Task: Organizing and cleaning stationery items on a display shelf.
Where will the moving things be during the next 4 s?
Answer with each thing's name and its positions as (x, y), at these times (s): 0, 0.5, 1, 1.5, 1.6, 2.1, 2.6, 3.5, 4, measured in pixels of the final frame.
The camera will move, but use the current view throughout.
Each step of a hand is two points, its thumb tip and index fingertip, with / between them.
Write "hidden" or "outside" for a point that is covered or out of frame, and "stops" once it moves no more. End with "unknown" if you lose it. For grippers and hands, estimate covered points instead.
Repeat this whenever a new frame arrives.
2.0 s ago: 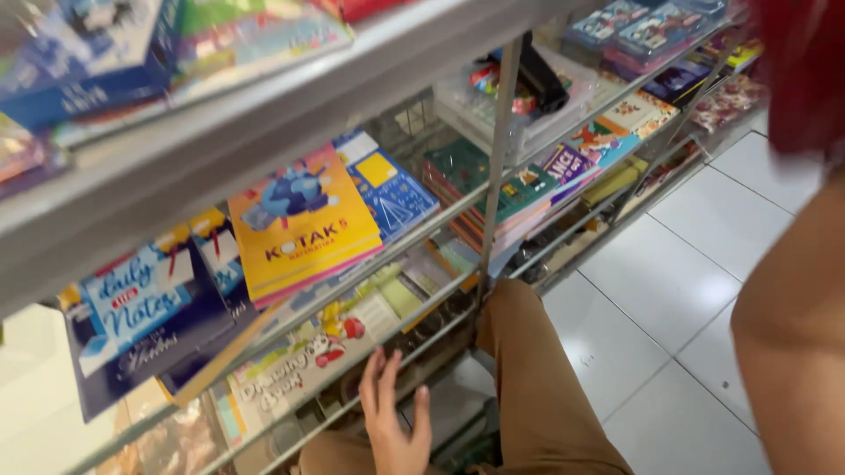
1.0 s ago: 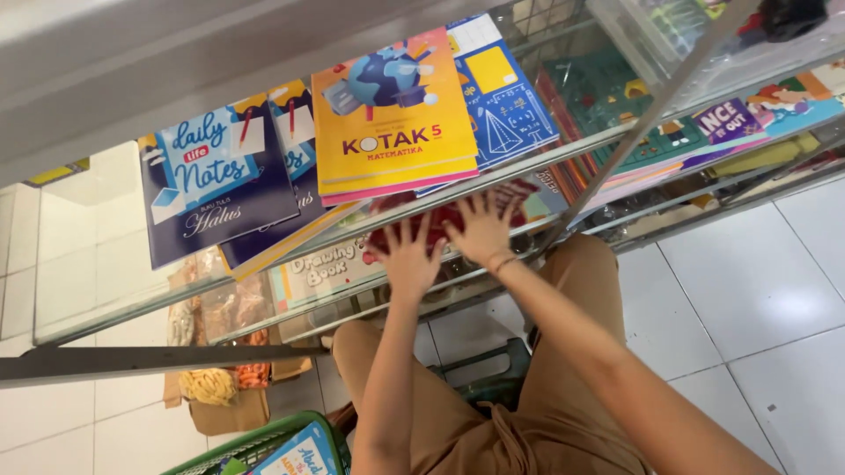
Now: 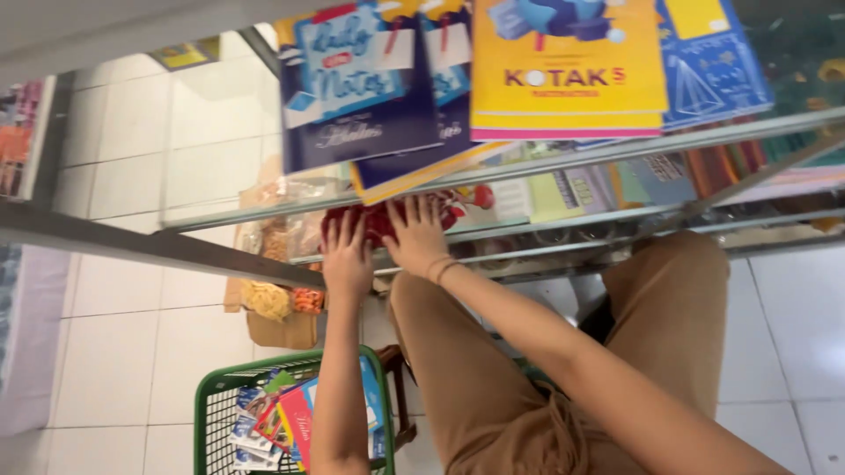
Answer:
red patterned cloth: (389, 219) (341, 235) (427, 227) (587, 198) (606, 193) (595, 196) (426, 225) (416, 229) (562, 213)
left hand: (371, 240)/(365, 214) (341, 258)/(323, 246) (405, 254)/(407, 224) (561, 219)/(580, 185) (585, 212)/(606, 180) (561, 220)/(589, 191) (402, 249)/(410, 217) (391, 265)/(384, 236) (531, 232)/(539, 208)
right hand: (386, 238)/(393, 199) (353, 250)/(346, 217) (447, 253)/(434, 237) (605, 224)/(601, 206) (627, 221)/(625, 203) (609, 224)/(611, 203) (451, 248)/(436, 228) (432, 257)/(416, 237) (585, 245)/(570, 217)

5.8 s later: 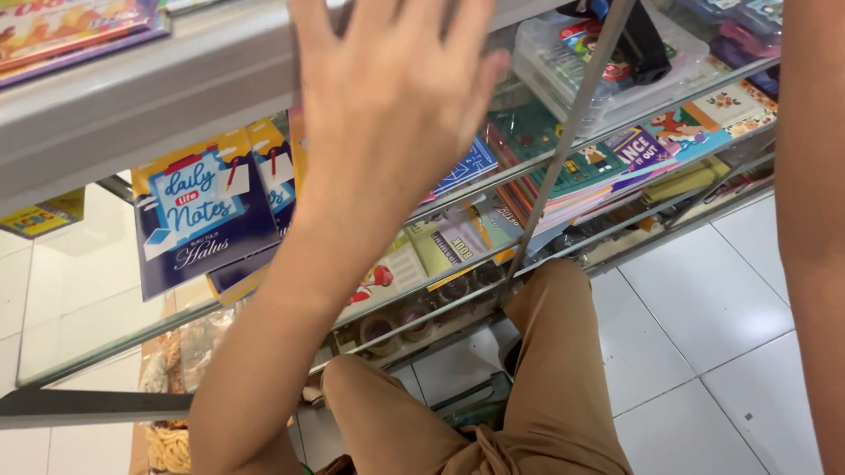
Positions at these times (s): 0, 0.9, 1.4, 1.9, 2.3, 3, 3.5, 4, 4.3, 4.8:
yellow and pink KOTAK 5 notebook stack: (298, 152) (346, 155) (374, 217) (380, 316) (352, 289) (334, 314) (325, 287) (314, 295) (281, 304) (279, 307)
blue KOTAK math notebook stack: (465, 165) (465, 165) (465, 165) (465, 165) (465, 165) (465, 165) (465, 165) (465, 165) (465, 165) (392, 153)
left hand: (472, 61)/outside (309, 161)/(287, 176) (329, 275)/(311, 251) (340, 340)/(327, 320) (320, 314)/(314, 288) (303, 362)/(295, 346) (294, 305)/(292, 299) (291, 316)/(281, 312) (366, 319)/(356, 308) (420, 212)/(373, 175)
right hand: (725, 60)/(744, 16) (424, 195)/(420, 170) (455, 232)/(446, 197) (410, 311)/(402, 298) (382, 279)/(378, 263) (379, 324)/(373, 300) (355, 278)/(356, 267) (353, 286)/(355, 267) (409, 267)/(405, 260) (447, 131)/(456, 129)

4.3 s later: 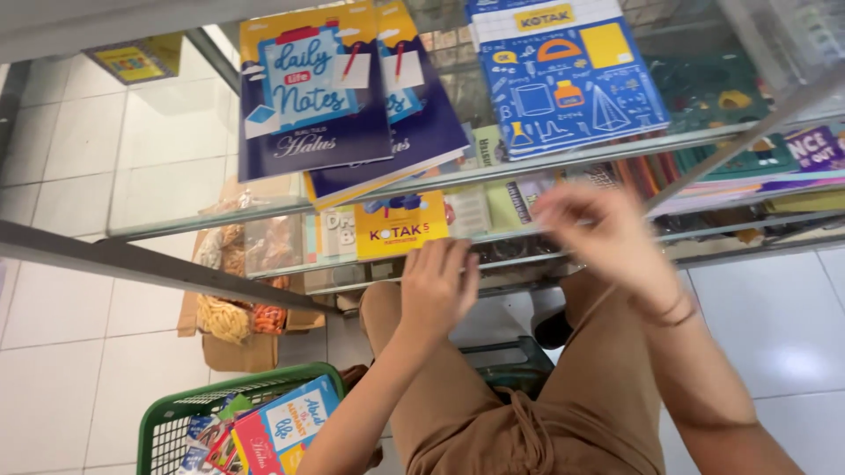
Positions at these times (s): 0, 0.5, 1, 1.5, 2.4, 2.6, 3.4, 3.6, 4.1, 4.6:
yellow and pink KOTAK 5 notebook stack: (399, 211) (424, 216) (424, 216) (424, 216) (424, 216) (424, 216) (424, 216) (424, 216) (395, 206) (395, 209)
blue KOTAK math notebook stack: (568, 73) (557, 72) (576, 107) (581, 146) (696, 72) (637, 62) (606, 296) (542, 270) (494, 177) (493, 180)
left hand: (468, 254)/(462, 239) (584, 153)/(553, 90) (536, 177)/(509, 138) (508, 227)/(473, 158) (537, 95)/(533, 52) (526, 79)/(516, 30) (521, 302)/(513, 261) (470, 294)/(463, 265) (371, 229)/(342, 211) (374, 233)/(350, 212)
right hand: (542, 214)/(537, 203) (631, 62)/(640, 63) (634, 104)/(654, 94) (647, 153)/(663, 136) (730, 86)/(795, 50) (685, 78)/(764, 15) (624, 315)/(640, 292) (579, 292)/(583, 265) (525, 190)/(524, 166) (521, 190)/(521, 172)

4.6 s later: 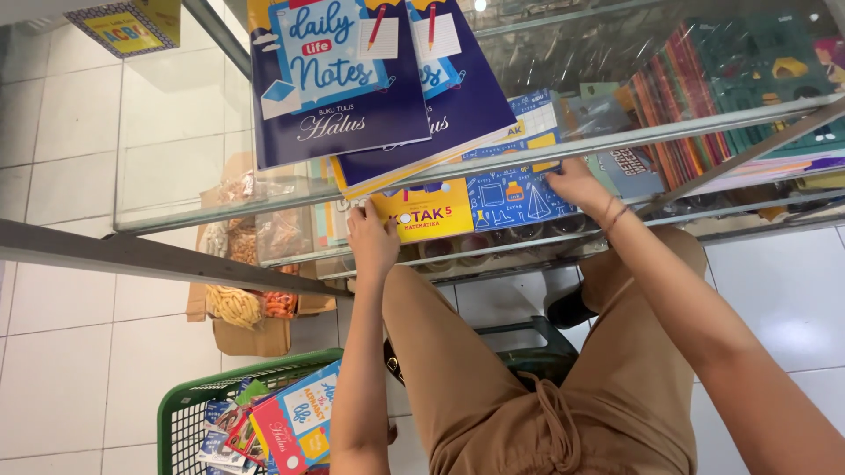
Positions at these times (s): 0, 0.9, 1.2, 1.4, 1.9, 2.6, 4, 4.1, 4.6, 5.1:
blue KOTAK math notebook stack: (515, 165) (511, 186) stops
navy Daily Life Notes notebook stack: (357, 73) (355, 70) (365, 71) (361, 67) (365, 54) (421, 90) (585, 53) (573, 57) (513, 383) (311, 281)
left hand: (393, 221)/(368, 199) (310, 108)/(269, 126) (322, 77)/(296, 118) (311, 70)/(296, 124) (291, 52)/(294, 93) (361, 180)/(312, 98) (458, 92)/(405, 23) (460, 96)/(411, 31) (411, 372)/(381, 328) (289, 306)/(276, 290)
right hand: (546, 175)/(545, 157) (475, 53)/(472, 36) (446, 73)/(441, 38) (446, 80)/(440, 41) (449, 74)/(446, 37) (495, 118)/(496, 39) (584, 89)/outside (581, 89)/outside (526, 340)/(552, 286) (390, 262)/(384, 217)

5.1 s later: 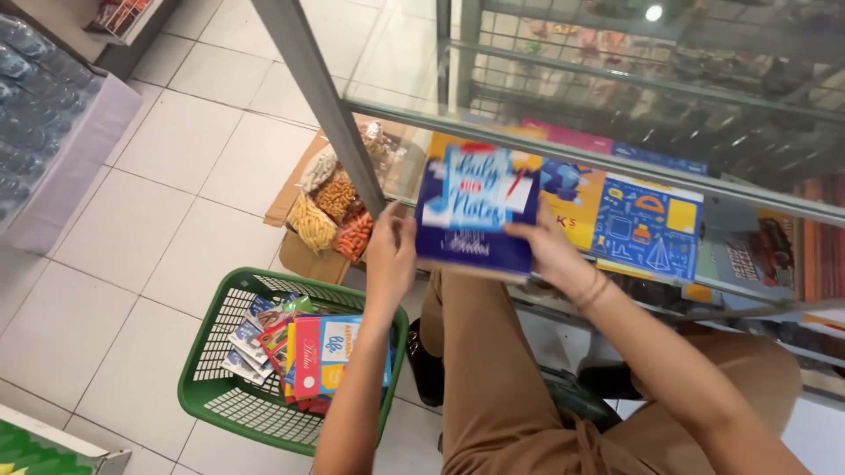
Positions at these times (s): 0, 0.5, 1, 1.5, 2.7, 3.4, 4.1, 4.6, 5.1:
yellow and pink KOTAK 5 notebook stack: (568, 189) (568, 189) (568, 189) (568, 189) (547, 185) (535, 179) (529, 173) stops
blue KOTAK math notebook stack: (650, 215) (650, 215) (650, 215) (650, 215) (631, 213) (620, 209) (619, 201) stops
navy Daily Life Notes notebook stack: (478, 202) (449, 150) (445, 147) (454, 144) (440, 153) stops
left hand: (416, 225)/(405, 210) (453, 320)/(451, 303) (449, 330)/(449, 316) (446, 336)/(445, 323) (513, 238)/(496, 212) (510, 244)/(488, 212) (406, 327)/(378, 307) (355, 322)/(349, 303) (351, 318)/(350, 312)
right hand: (507, 231)/(513, 192) (468, 169)/(478, 158) (462, 169)/(467, 159) (465, 170)/(469, 156) (665, 231)/(676, 222) (650, 234)/(662, 228) (662, 257)/(674, 228) (537, 306)/(536, 284) (533, 312)/(532, 292)

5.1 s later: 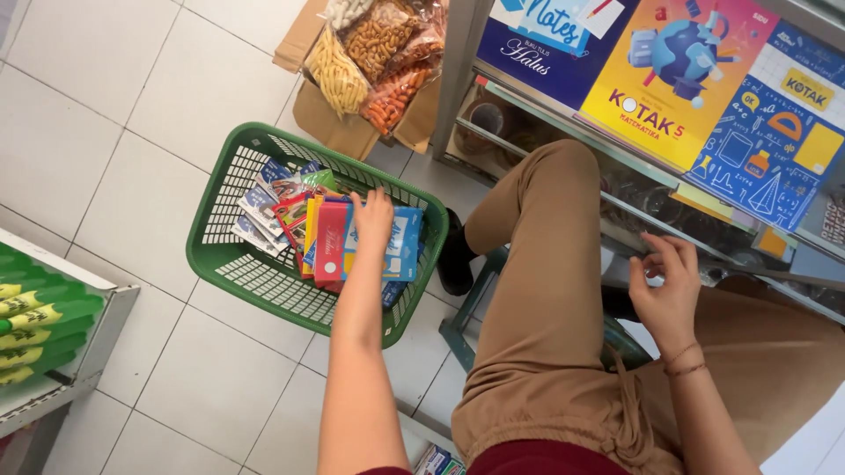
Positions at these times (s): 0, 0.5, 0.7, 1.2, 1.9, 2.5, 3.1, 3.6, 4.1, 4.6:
blue and red Abcd Alphabet notebook stack: (368, 241) (412, 246) (530, 302) (772, 353) outside outside outside outside outside outside
left hand: (383, 208)/(382, 200) (397, 262)/(389, 243) (487, 298)/(478, 264) (726, 306)/(729, 290) outside (815, 429)/(842, 407) (794, 347)/(797, 316) (775, 223)/(826, 189) stops
right hand: (634, 260)/(642, 237) (629, 263)/(633, 240) (622, 287)/(612, 271) (839, 383)/(800, 341) outside outside (842, 414)/outside outside outside outside

